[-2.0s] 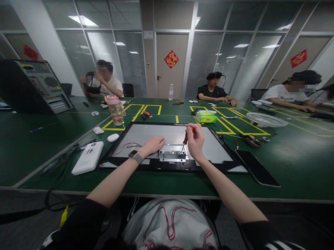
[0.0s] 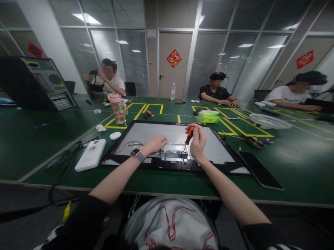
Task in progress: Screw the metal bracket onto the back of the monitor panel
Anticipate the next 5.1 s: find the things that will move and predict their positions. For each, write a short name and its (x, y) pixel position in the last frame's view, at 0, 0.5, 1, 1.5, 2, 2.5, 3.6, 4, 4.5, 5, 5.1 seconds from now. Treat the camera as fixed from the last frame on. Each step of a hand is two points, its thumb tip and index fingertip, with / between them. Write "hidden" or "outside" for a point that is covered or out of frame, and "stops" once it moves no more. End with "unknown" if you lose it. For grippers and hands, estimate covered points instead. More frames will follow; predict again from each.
right hand: (195, 129)/(189, 127) (196, 129)/(189, 125) (191, 130)/(188, 126) (188, 130)/(186, 127) (191, 130)/(188, 125) (191, 130)/(187, 126) (186, 131)/(183, 127) (193, 130)/(186, 125) stops

